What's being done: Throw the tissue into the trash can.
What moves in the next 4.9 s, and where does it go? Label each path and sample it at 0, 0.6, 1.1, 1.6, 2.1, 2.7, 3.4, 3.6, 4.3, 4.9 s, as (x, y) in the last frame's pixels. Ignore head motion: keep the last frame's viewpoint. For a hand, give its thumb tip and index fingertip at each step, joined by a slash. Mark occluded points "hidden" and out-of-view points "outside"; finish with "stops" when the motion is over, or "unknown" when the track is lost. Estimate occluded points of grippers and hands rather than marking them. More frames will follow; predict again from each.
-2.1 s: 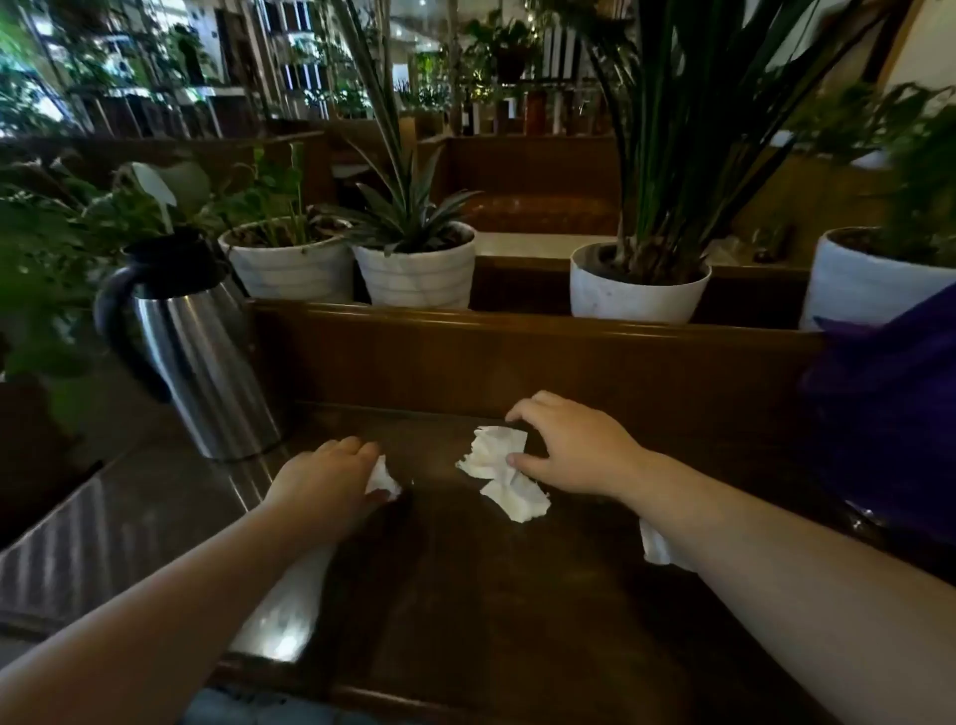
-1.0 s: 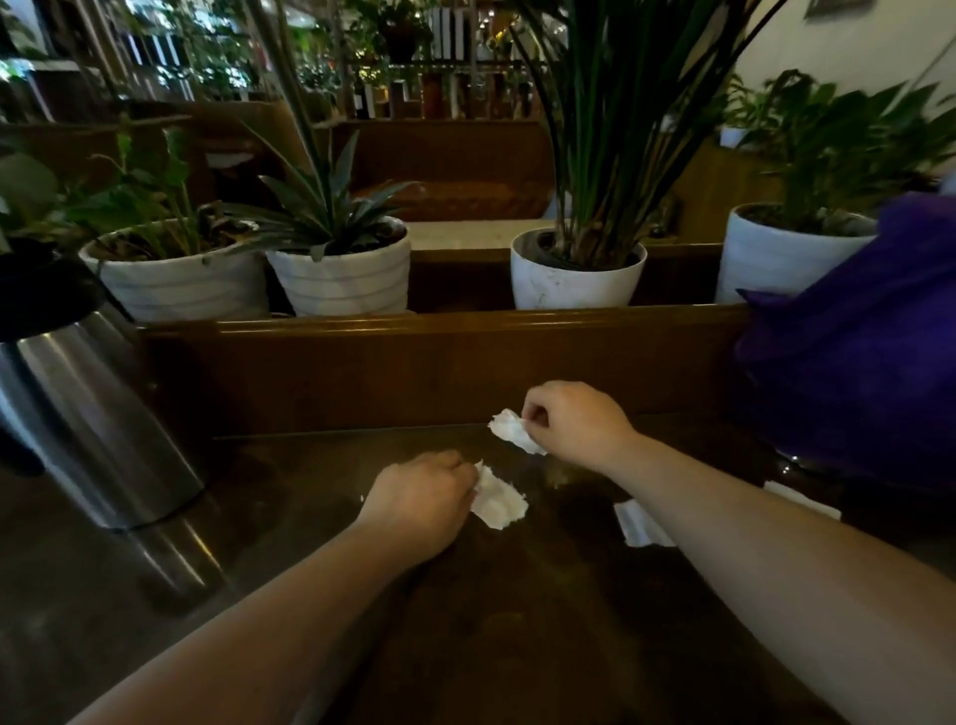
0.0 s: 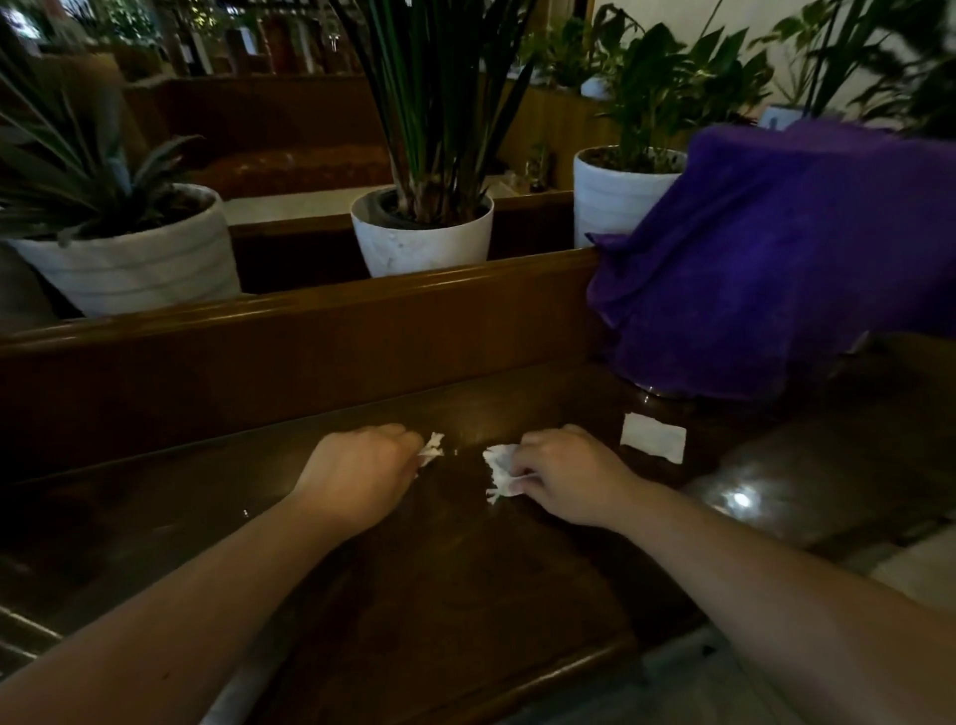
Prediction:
crumpled white tissue: (502, 463) (621, 370) (694, 405) (715, 428) (841, 703) outside outside outside hidden hidden
torn white tissue: (432, 447) (551, 416) hidden hidden hidden hidden hidden hidden hidden hidden
rectangular white tissue: (653, 437) (653, 437) (653, 437) (660, 436) (784, 656) outside outside outside hidden hidden
left hand: (428, 451)/(431, 444) (552, 419)/(550, 412) (657, 434)/(659, 419) (661, 438)/(649, 434) (768, 671)/(745, 656) outside outside outside outside unknown
right hand: (509, 483)/(508, 477) (629, 377)/(635, 377) (707, 414)/(712, 414) (724, 435)/(731, 435) outside/(870, 724) outside outside outside outside unknown

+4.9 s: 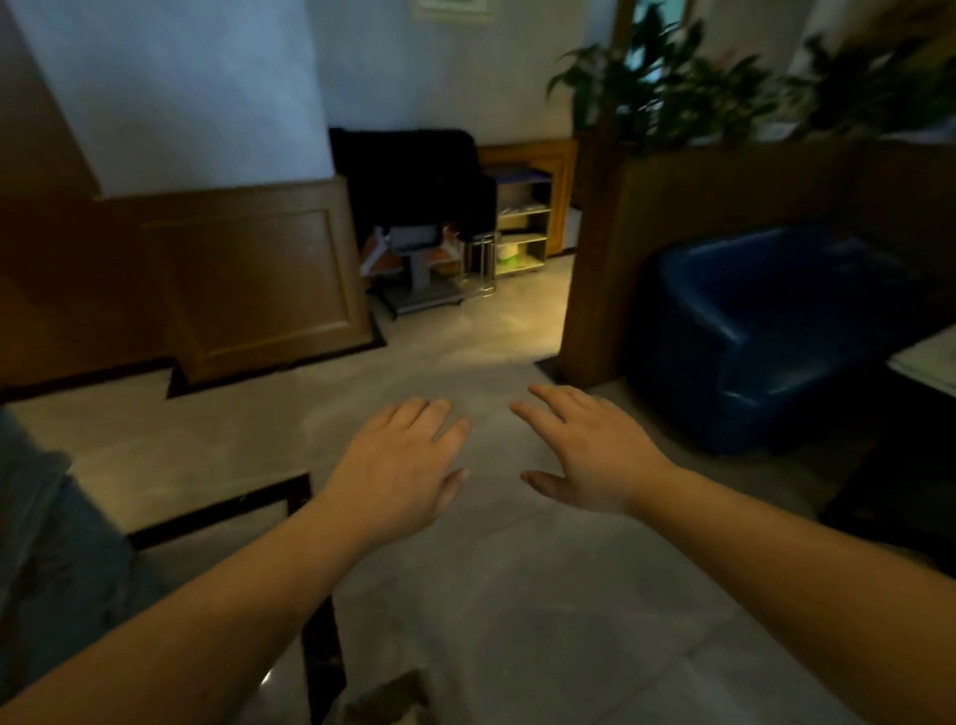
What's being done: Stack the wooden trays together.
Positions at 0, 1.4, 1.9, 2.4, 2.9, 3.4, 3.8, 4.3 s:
left hand: (453, 488)/(451, 428) outside outside outside outside outside outside outside
right hand: (520, 471)/(512, 392) outside outside outside outside outside outside outside

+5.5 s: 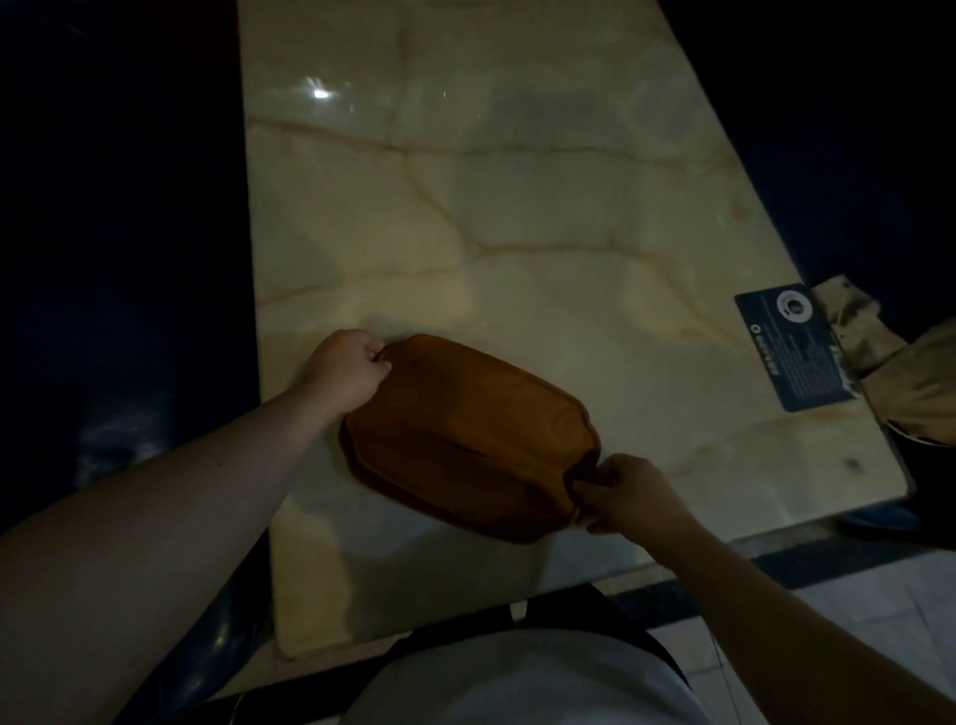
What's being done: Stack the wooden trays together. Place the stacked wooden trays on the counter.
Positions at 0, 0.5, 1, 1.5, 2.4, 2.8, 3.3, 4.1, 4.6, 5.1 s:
plain brown wooden tray: (474, 433) (467, 439) (464, 446) (465, 444) (456, 301) (358, 398) hidden hidden hidden hidden
dark-striped wooden tray: (445, 514) hidden hidden hidden (492, 388) (459, 478) outside hidden hidden hidden
left hand: (389, 360)/(380, 344) (383, 364)/(371, 351) (380, 371)/(374, 366) (377, 383)/(373, 372) (284, 329)/(283, 310) (60, 675)/(49, 600) unknown
right hand: (571, 485)/(585, 495) (567, 488)/(583, 490) (566, 494)/(582, 501) (569, 476)/(590, 475) (582, 232)/(568, 239) (462, 196)/(448, 213) unknown

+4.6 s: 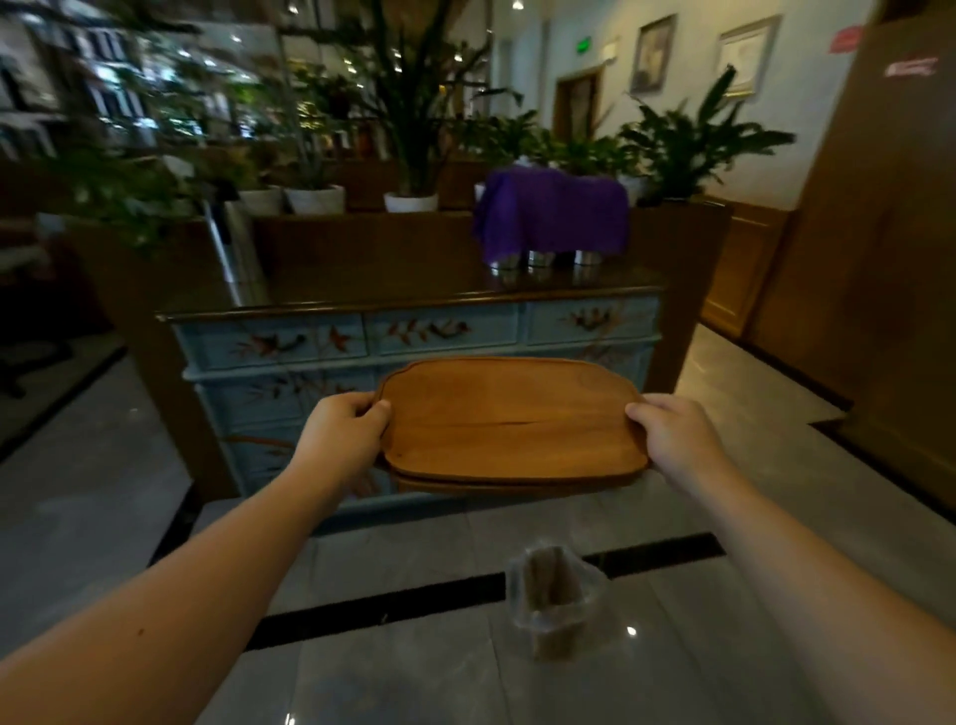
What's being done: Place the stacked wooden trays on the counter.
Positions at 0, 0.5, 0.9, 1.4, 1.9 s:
plain brown wooden tray: (512, 419) (365, 308) (350, 281) (366, 263) (366, 268)
dark-striped wooden tray: (512, 486) (365, 348) (350, 312) (367, 287) (366, 288)
left hand: (389, 395)/(403, 411) (282, 294)/(289, 297) (281, 265)/(291, 272) (314, 256)/(319, 261) (322, 265)/(321, 268)
right hand: (623, 400)/(615, 431) (444, 302)/(441, 321) (411, 272)/(417, 291) (408, 254)/(409, 265) (400, 257)/(403, 263)

